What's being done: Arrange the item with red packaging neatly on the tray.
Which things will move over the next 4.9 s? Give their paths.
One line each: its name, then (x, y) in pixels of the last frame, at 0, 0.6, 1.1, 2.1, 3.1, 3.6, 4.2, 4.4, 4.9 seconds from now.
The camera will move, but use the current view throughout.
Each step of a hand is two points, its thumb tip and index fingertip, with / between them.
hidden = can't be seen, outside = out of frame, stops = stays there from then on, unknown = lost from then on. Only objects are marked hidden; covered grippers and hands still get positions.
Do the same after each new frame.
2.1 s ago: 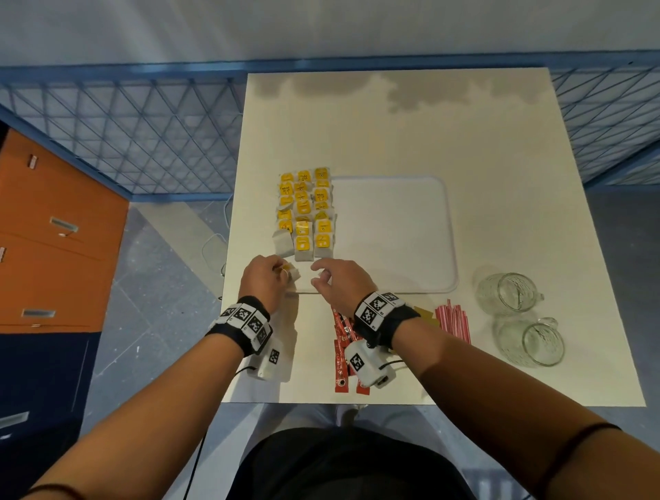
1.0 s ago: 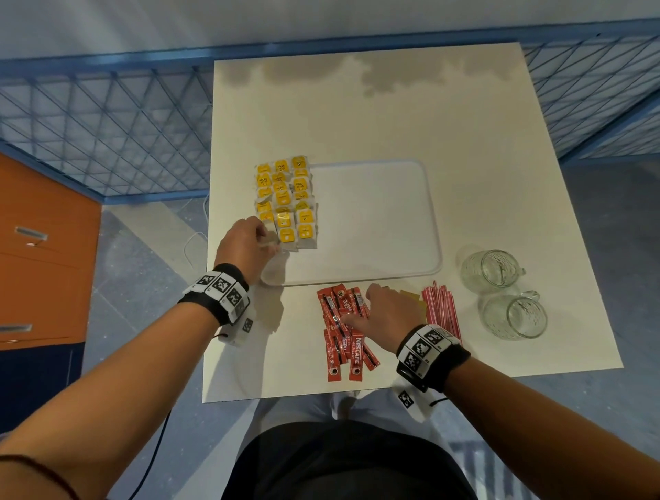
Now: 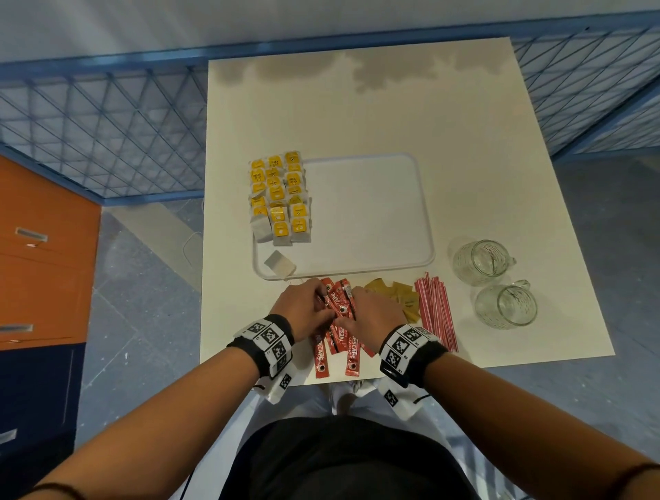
yellow-tagged tea bag: (279, 264) (279, 264) (282, 261) (277, 256) (262, 232) stops
bunch of red Nescafe sachets: (337, 304) (327, 290) (327, 280) (325, 246) (323, 242) (329, 229) (319, 234) (313, 233) (305, 266)
left hand: (333, 312)/(326, 299) (320, 302)/(321, 299) (289, 281)/(286, 272) (273, 253)/(278, 251) (250, 222)/(258, 221) (289, 224)/(294, 230) (335, 244)/(342, 257) (327, 239)/(340, 247) (317, 265)/(317, 271)
right hand: (336, 315)/(354, 302) (332, 300)/(343, 288) (334, 290)/(341, 287) (327, 270)/(339, 277) (325, 268)/(335, 273) (328, 258)/(337, 264) (319, 270)/(322, 275) (318, 272)/(323, 278) (363, 309)/(346, 308)

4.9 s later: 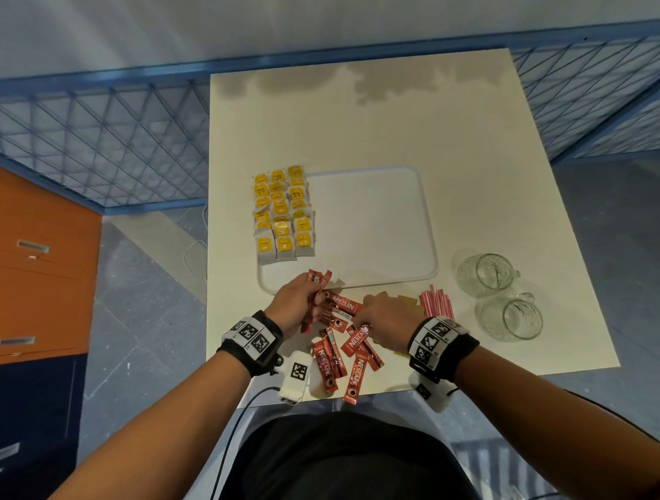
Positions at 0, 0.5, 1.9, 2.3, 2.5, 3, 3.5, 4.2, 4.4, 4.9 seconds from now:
bunch of red Nescafe sachets: (315, 292) (307, 295) (324, 340) (322, 333) (315, 330) (311, 315) (304, 287) (312, 242) (313, 234) (292, 207)
red Nescafe sachet: hidden hidden hidden hidden hidden (349, 311) (351, 279) (344, 242) (343, 234) (337, 213)
red Nescafe sachet with dark seam: (367, 349) (367, 349) (351, 338) (364, 341) stops
left hand: (323, 281)/(323, 287) (322, 292)/(325, 300) (344, 351)/(321, 346) (339, 350)/(320, 334) (334, 351)/(322, 340) (323, 316)/(320, 321) (309, 281)/(316, 282) (335, 244)/(332, 257) (337, 235)/(334, 244) (317, 208)/(318, 212)
right hand: (369, 324)/(351, 322) (358, 315)/(356, 319) (362, 370)/(347, 362) (361, 360)/(359, 361) (358, 355)/(359, 356) (365, 311)/(365, 310) (362, 278)/(357, 277) (347, 233)/(340, 225) (344, 224)/(340, 232) (340, 215)/(336, 213)

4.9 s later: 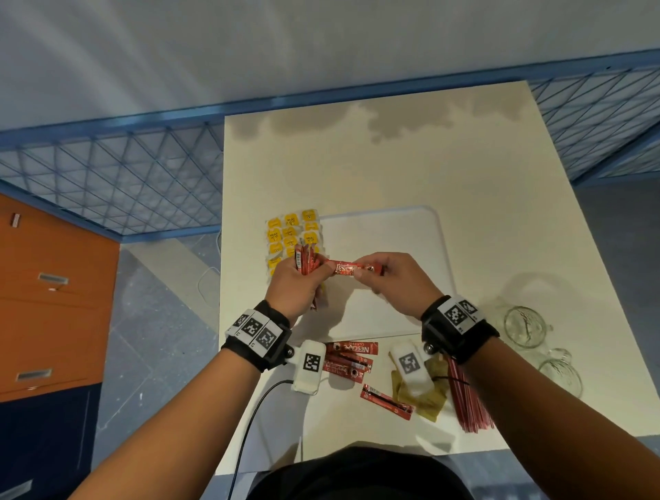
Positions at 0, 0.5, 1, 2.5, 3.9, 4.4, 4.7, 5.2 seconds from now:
bunch of red Nescafe sachets: (306, 264) (297, 241) (294, 244) (290, 241) (299, 236) (295, 237) (294, 240) (296, 247)
red Nescafe sachet: (354, 269) (345, 221) stops
red Nescafe sachet: hidden hidden hidden (319, 234) (325, 228) (337, 217) stops
left hand: (332, 263)/(334, 269) (315, 232)/(317, 239) (300, 239)/(313, 239) (312, 243)/(313, 242) (319, 236)/(321, 243) (314, 233)/(315, 243) (309, 235)/(310, 242) (311, 242)/(312, 250)
right hand: (356, 270)/(352, 267) (368, 220)/(362, 221) (354, 214)/(356, 221) (339, 238)/(339, 233) (343, 243)/(336, 241) (367, 228)/(364, 229) (361, 234)/(358, 235) (358, 226)/(367, 231)

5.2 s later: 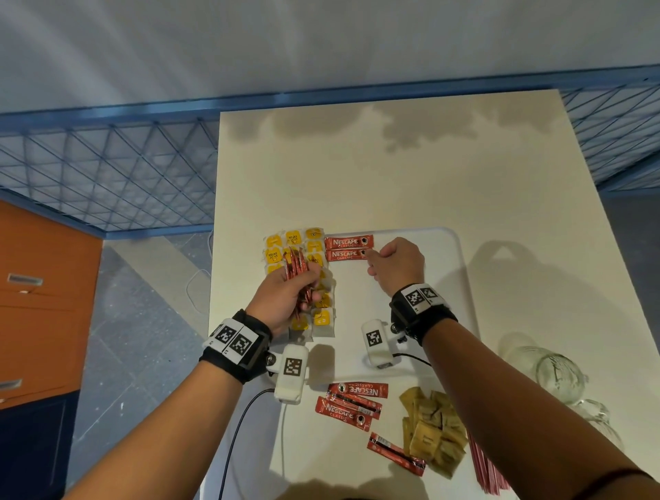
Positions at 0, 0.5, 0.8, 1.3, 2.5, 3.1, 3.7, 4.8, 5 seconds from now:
bunch of red Nescafe sachets: (299, 275) (308, 278) (306, 278) (313, 283) (303, 284) (301, 280) (309, 283) (302, 281) (300, 288)
red Nescafe sachet: hidden (322, 279) (334, 281) (335, 291) (361, 261) (353, 268) (353, 274) stops
red Nescafe sachet: hidden hidden hidden hidden hidden (325, 286) (339, 295) (345, 285) (362, 275)
left hand: (317, 270)/(318, 279) (320, 284)/(331, 279) (325, 284)/(329, 287) (340, 287)/(336, 288) (319, 290)/(323, 276) (322, 282)/(327, 287) (333, 288)/(329, 295) (327, 285)/(331, 286) (318, 283)/(325, 281)
right hand: (370, 249)/(380, 255) (356, 254)/(360, 258) (352, 260)/(343, 260) (347, 287)/(347, 289) (386, 260)/(381, 265) (373, 259)/(375, 275) (352, 278)/(352, 279) (369, 281)/(367, 278) (387, 270)/(382, 270)

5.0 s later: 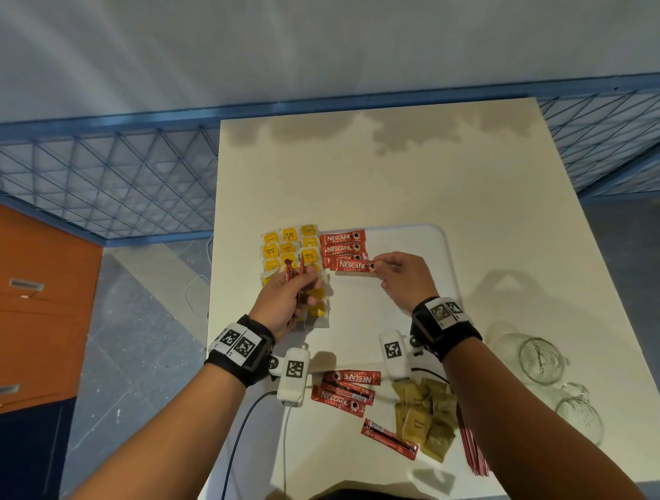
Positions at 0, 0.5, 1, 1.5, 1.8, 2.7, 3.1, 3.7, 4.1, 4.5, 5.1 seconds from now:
bunch of red Nescafe sachets: (296, 278) (300, 295) (293, 293) (294, 291) (291, 292) (305, 291) (305, 295) (310, 320) (316, 323) (315, 309) hidden
red Nescafe sachet: hidden (311, 285) (331, 290) (336, 295) (354, 284) (330, 303) (340, 295) (350, 282) stops
left hand: (313, 273)/(319, 272) (312, 287)/(324, 288) (321, 295)/(321, 299) (320, 297)/(319, 290) (311, 293)/(318, 286) (336, 294)/(328, 295) (330, 301)/(331, 307) (316, 326)/(328, 309) (325, 313)/(338, 316) (338, 312)/(338, 322) (323, 304)/(327, 305)
right hand: (378, 263)/(373, 263) (368, 265)/(373, 261) (355, 264)/(351, 277) (359, 290)/(357, 282) (376, 280)/(372, 279) (331, 320)/(334, 324) (363, 290)/(361, 286) (371, 278)/(369, 288) (368, 270)/(375, 283) (342, 307)/(338, 309) (355, 305)/(350, 305)

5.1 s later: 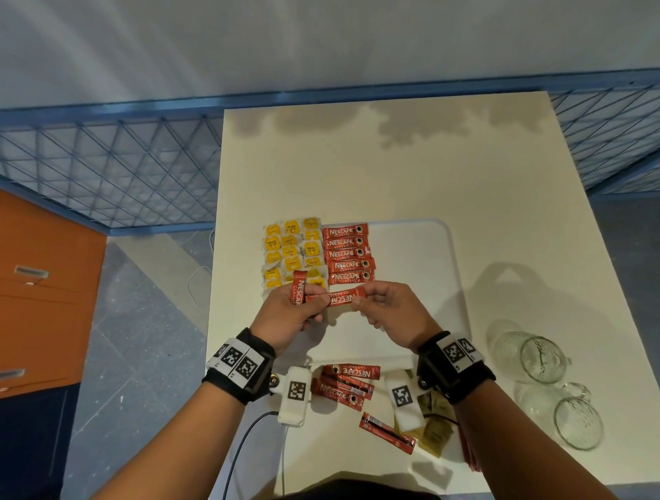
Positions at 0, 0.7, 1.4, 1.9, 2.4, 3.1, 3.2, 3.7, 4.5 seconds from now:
red Nescafe sachet: (343, 297) (341, 310) (359, 291) (351, 289) stops
red Nescafe sachet: (298, 289) (311, 295) (303, 312) (312, 317) (334, 315) (336, 310) (340, 309) (354, 302) (350, 302)
left hand: (324, 297)/(328, 298) (336, 308)/(331, 312) (312, 297)/(329, 304) (319, 310)/(330, 316) (337, 316)/(337, 331) (335, 315)/(337, 312) (334, 306)/(333, 312) (316, 308)/(325, 312) (303, 334)/(314, 333)
right hand: (356, 299)/(351, 299) (344, 304)/(344, 299) (382, 288)/(379, 289) (371, 281)/(379, 283) (346, 306)/(342, 308) (349, 323)/(346, 321) (353, 320)/(351, 317) (377, 296)/(376, 300) (366, 299)/(375, 306)

